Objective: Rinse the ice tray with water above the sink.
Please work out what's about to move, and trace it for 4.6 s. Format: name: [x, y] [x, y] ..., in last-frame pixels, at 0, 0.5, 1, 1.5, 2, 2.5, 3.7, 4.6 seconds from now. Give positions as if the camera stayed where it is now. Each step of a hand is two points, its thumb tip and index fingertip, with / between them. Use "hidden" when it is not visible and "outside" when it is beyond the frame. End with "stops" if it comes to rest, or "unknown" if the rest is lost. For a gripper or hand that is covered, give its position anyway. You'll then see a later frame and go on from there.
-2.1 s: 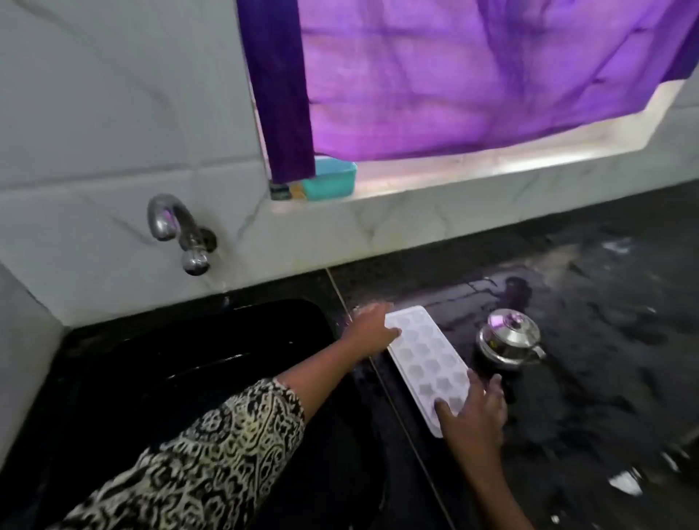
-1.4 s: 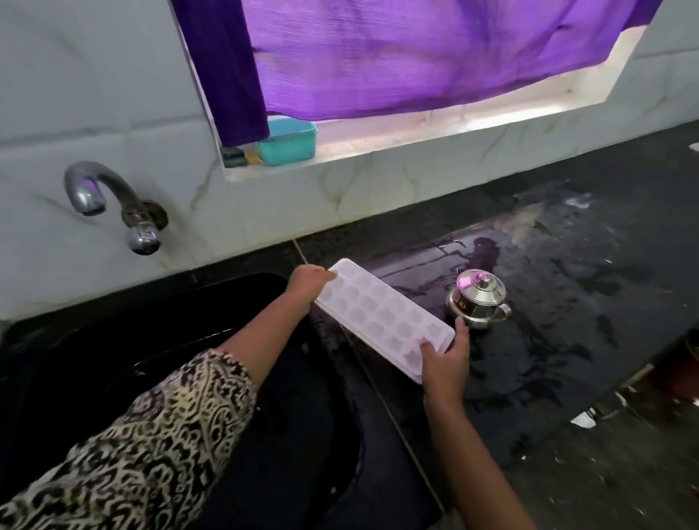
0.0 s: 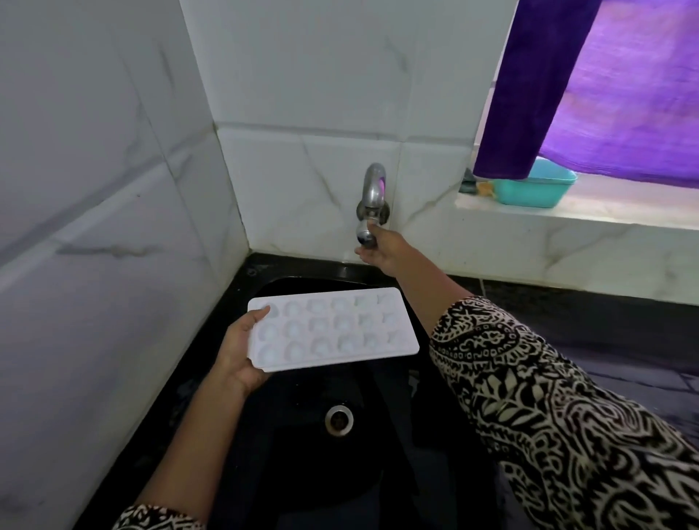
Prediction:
white plastic ice tray: [332, 328] [323, 340] [323, 347] [322, 349] [308, 334] [312, 324] [315, 332] [310, 324]
left hand: [273, 309]/[289, 311] [262, 322]/[281, 322] [259, 326]/[279, 327] [257, 326]/[277, 327] [234, 308]/[266, 314] [236, 297]/[274, 299] [235, 312]/[279, 307] [232, 307]/[275, 301]
right hand: [365, 224]/[364, 236] [360, 223]/[364, 234] [358, 223]/[365, 234] [366, 223]/[371, 242] [377, 311]/[374, 297] [351, 304]/[359, 287] [353, 309]/[362, 290] [349, 301]/[355, 283]

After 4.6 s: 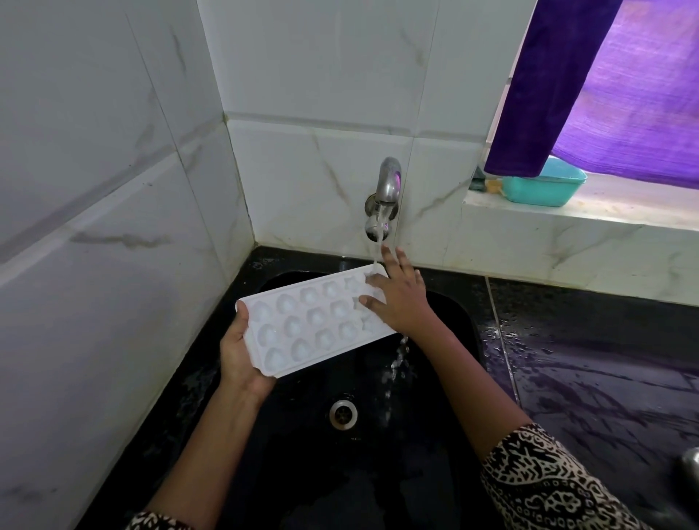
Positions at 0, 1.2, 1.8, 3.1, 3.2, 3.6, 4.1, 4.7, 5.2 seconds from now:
white plastic ice tray: [320, 318] [314, 309] [317, 307] [317, 314] [315, 314] stops
left hand: [244, 299]/[287, 294] [241, 304]/[284, 292] [242, 301]/[286, 288] [246, 311]/[285, 299] [243, 311]/[283, 299] [242, 309]/[281, 297] [238, 310]/[274, 295] [235, 312]/[269, 299] [237, 307]/[275, 298]
right hand: [359, 295]/[364, 278] [361, 299]/[368, 278] [366, 297]/[371, 279] [363, 305]/[370, 284] [358, 308]/[365, 283] [354, 302]/[364, 276] [369, 302]/[372, 282] [367, 307]/[369, 290] [368, 314]/[373, 295]

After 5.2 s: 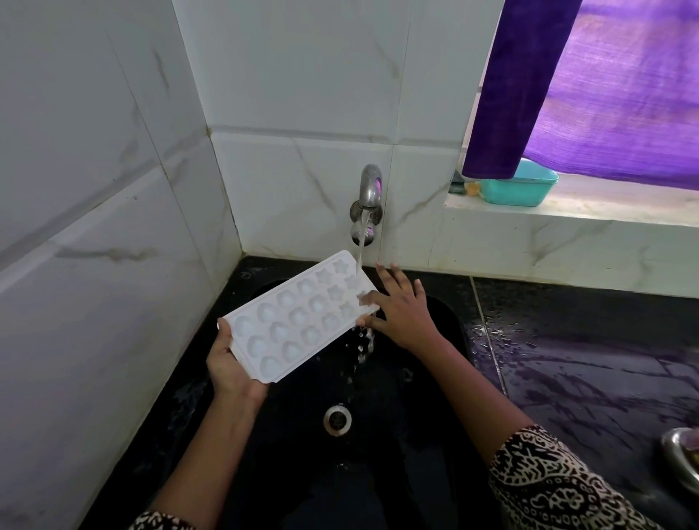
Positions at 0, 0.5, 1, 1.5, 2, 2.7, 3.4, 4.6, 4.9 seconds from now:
white plastic ice tray: [301, 316] [305, 316] [304, 316] [305, 317] [333, 320] [333, 322] [334, 324] [329, 326] [328, 327]
left hand: [227, 316]/[264, 305] [230, 306]/[266, 300] [231, 314]/[268, 303] [230, 313]/[267, 303] [264, 310]/[300, 304] [264, 310]/[300, 305] [264, 312]/[303, 305] [260, 317]/[299, 307] [261, 318]/[301, 310]
right hand: [357, 317]/[361, 299] [357, 325]/[365, 309] [358, 319]/[363, 300] [357, 319]/[374, 281] [349, 300]/[355, 283] [346, 305]/[354, 288] [347, 307]/[356, 292] [343, 308]/[351, 293] [343, 310]/[348, 294]

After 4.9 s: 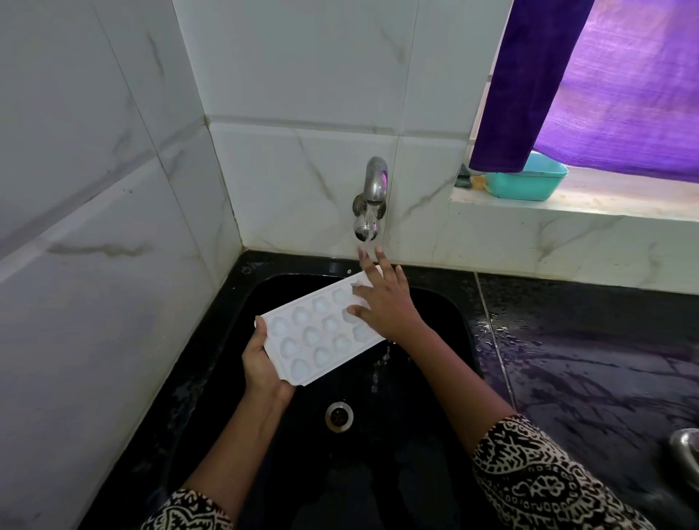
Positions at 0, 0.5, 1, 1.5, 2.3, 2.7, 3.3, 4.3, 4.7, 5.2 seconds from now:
white plastic ice tray: [331, 325] [323, 311] [326, 306] [326, 309] [326, 308] [328, 307] [327, 313] [318, 302] stops
left hand: [262, 316]/[303, 307] [251, 310]/[291, 296] [257, 305]/[294, 294] [259, 306]/[294, 297] [258, 303]/[299, 293] [259, 302]/[302, 292] [257, 307]/[298, 296] [248, 303]/[283, 291] stops
right hand: [346, 307]/[351, 290] [363, 301]/[365, 287] [354, 303]/[358, 287] [352, 308]/[356, 288] [352, 307]/[360, 286] [354, 308]/[361, 288] [351, 314]/[356, 297] [355, 302]/[361, 299] [357, 310]/[361, 299] [356, 309]/[366, 300]

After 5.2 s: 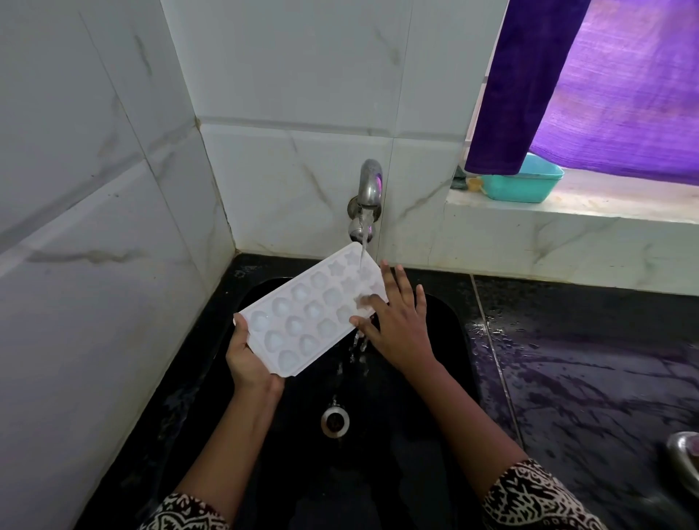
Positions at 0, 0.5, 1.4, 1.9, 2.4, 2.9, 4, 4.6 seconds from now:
white plastic ice tray: [312, 309] [313, 313] [312, 315] [322, 328] [355, 325] stops
left hand: [241, 312]/[276, 301] [242, 317]/[278, 305] [242, 318]/[277, 307] [251, 329]/[285, 319] [281, 314]/[319, 310] stops
right hand: [351, 315]/[362, 305] [350, 319]/[358, 309] [346, 318]/[353, 310] [352, 333]/[365, 320] [347, 307]/[353, 301] [345, 310]/[352, 295] [341, 318]/[350, 305] [340, 317]/[345, 301]

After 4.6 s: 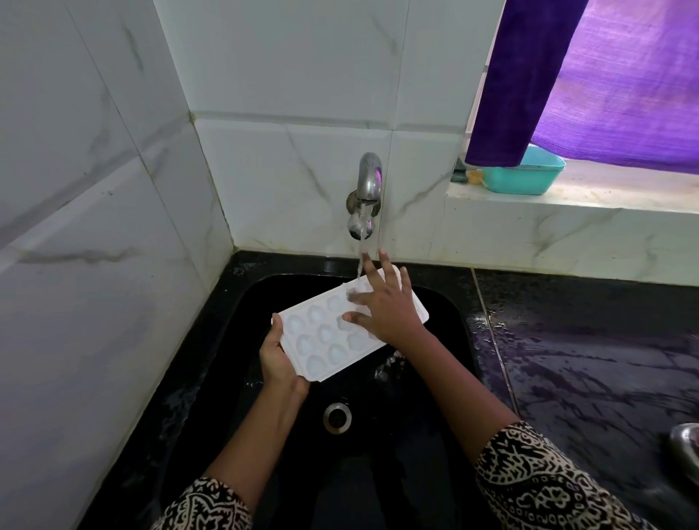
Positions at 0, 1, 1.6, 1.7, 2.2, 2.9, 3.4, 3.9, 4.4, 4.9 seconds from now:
white plastic ice tray: [351, 321] [345, 311] [342, 313] [341, 311] [342, 309] [344, 307] [342, 312] [336, 301] [330, 300] [336, 301]
left hand: [280, 313]/[315, 306] [277, 310]/[311, 301] [274, 312]/[309, 303] [271, 309]/[306, 302] [273, 307]/[307, 299] [274, 308]/[307, 300] [274, 318]/[306, 307] [268, 308]/[300, 298] [262, 306]/[293, 295] [267, 308]/[299, 297]
right hand: [341, 313]/[346, 297] [350, 315]/[352, 306] [345, 305]/[351, 303] [341, 309]/[346, 302] [345, 302]/[352, 301] [352, 312]/[357, 296] [354, 321]/[356, 308] [355, 313]/[360, 303] [348, 317]/[349, 304] [359, 305]/[361, 307]

